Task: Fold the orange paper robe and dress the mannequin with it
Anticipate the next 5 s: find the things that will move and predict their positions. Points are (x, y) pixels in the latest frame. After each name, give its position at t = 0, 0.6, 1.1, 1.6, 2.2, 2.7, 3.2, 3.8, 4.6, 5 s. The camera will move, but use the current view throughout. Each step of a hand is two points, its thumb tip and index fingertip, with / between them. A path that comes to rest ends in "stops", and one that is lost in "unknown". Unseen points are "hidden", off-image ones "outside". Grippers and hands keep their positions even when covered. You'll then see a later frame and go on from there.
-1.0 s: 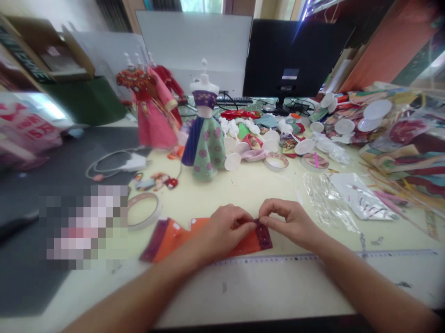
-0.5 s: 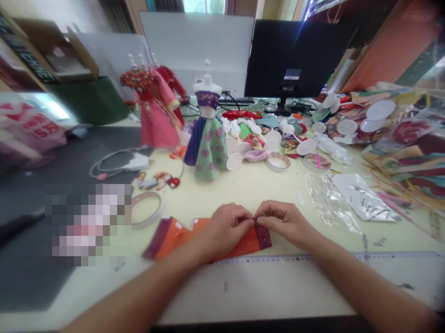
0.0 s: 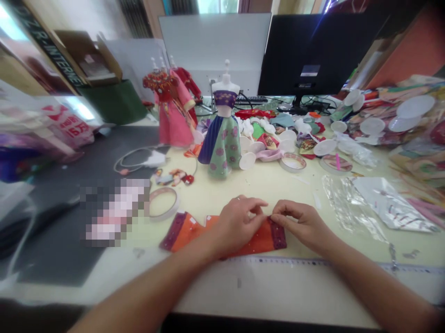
orange paper robe with purple cuffs: (224, 234) (246, 228) (248, 228) (248, 224) (251, 225) (250, 229) (250, 230) (249, 232) (252, 230) (252, 231)
left hand: (262, 214)/(268, 207) (247, 210)/(250, 207) (247, 210)/(247, 212) (248, 206)/(249, 211) (247, 209)/(254, 209) (256, 208)/(258, 212) (255, 211)/(257, 214) (254, 211)/(257, 216) (254, 205)/(261, 205) (257, 208)/(260, 209)
right hand: (273, 215)/(277, 223) (289, 205)/(285, 206) (284, 208)/(274, 206) (265, 203)/(261, 206) (265, 202)/(261, 196) (265, 208)/(260, 200) (265, 212)/(265, 214) stops

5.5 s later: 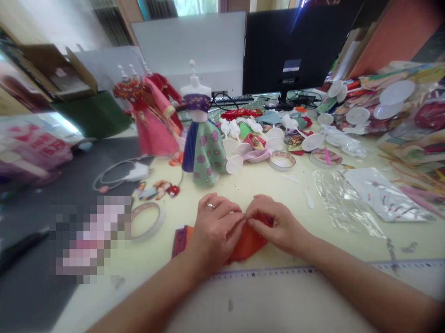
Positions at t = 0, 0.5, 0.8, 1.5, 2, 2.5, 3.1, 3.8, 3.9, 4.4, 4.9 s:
left hand: (242, 218)/(247, 220) (243, 218)/(247, 222) (242, 219)/(247, 221) (239, 218)/(246, 220) (239, 219)/(246, 219) (239, 218)/(244, 222) (242, 219)/(249, 216) (241, 222)/(244, 227) (241, 222)/(244, 227) (243, 225)/(244, 229) (242, 225)/(244, 230)

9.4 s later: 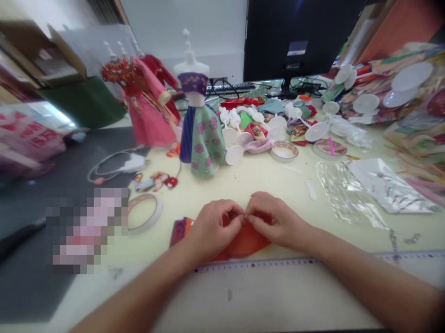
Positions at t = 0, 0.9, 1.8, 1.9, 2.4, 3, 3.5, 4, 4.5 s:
right hand: (252, 216)/(253, 223) (251, 216)/(253, 223) (255, 218)/(251, 225) (255, 218)/(252, 225) (256, 219)/(253, 226) (258, 219)/(253, 226) (261, 216)/(254, 217) (256, 219)/(255, 224) (255, 221)/(254, 227)

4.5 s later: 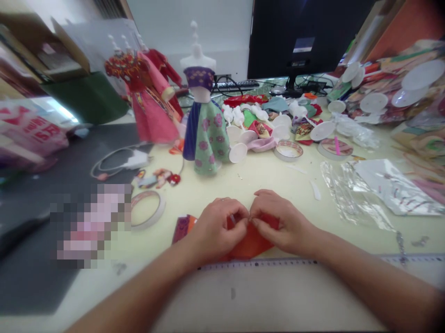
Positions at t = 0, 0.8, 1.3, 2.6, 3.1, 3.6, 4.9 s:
orange paper robe with purple cuffs: (243, 244) (243, 243) (243, 242) (243, 242) (242, 241) (241, 235) (236, 234)
left hand: (242, 220)/(246, 226) (244, 216)/(248, 222) (244, 216)/(247, 222) (245, 218)/(249, 225) (244, 215)/(246, 221) (240, 210)/(244, 216) (237, 212)/(242, 218)
right hand: (260, 220)/(259, 226) (259, 217)/(260, 223) (260, 214)/(259, 218) (260, 219)/(255, 226) (262, 217)/(258, 225) (266, 204)/(264, 212) (284, 158)/(278, 162)

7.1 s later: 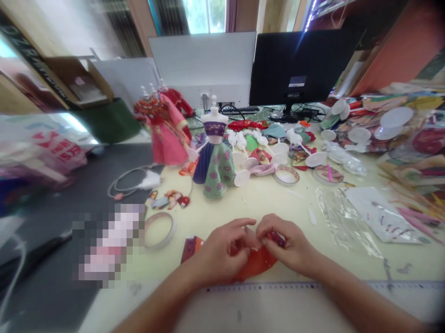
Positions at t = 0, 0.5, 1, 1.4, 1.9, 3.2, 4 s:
orange paper robe with purple cuffs: (247, 263) (248, 261) (247, 258) (247, 247) (253, 254) (247, 253) (248, 253)
left hand: (242, 249)/(257, 253) (244, 248)/(255, 251) (244, 243)/(254, 246) (241, 236)/(248, 238) (247, 242)/(251, 247) (251, 229)/(246, 237) (251, 235)/(249, 240)
right hand: (266, 238)/(261, 242) (266, 228)/(256, 227) (258, 235)/(256, 242) (264, 229)/(265, 233) (264, 232)/(266, 236) (257, 231)/(260, 236) (257, 231)/(259, 235)

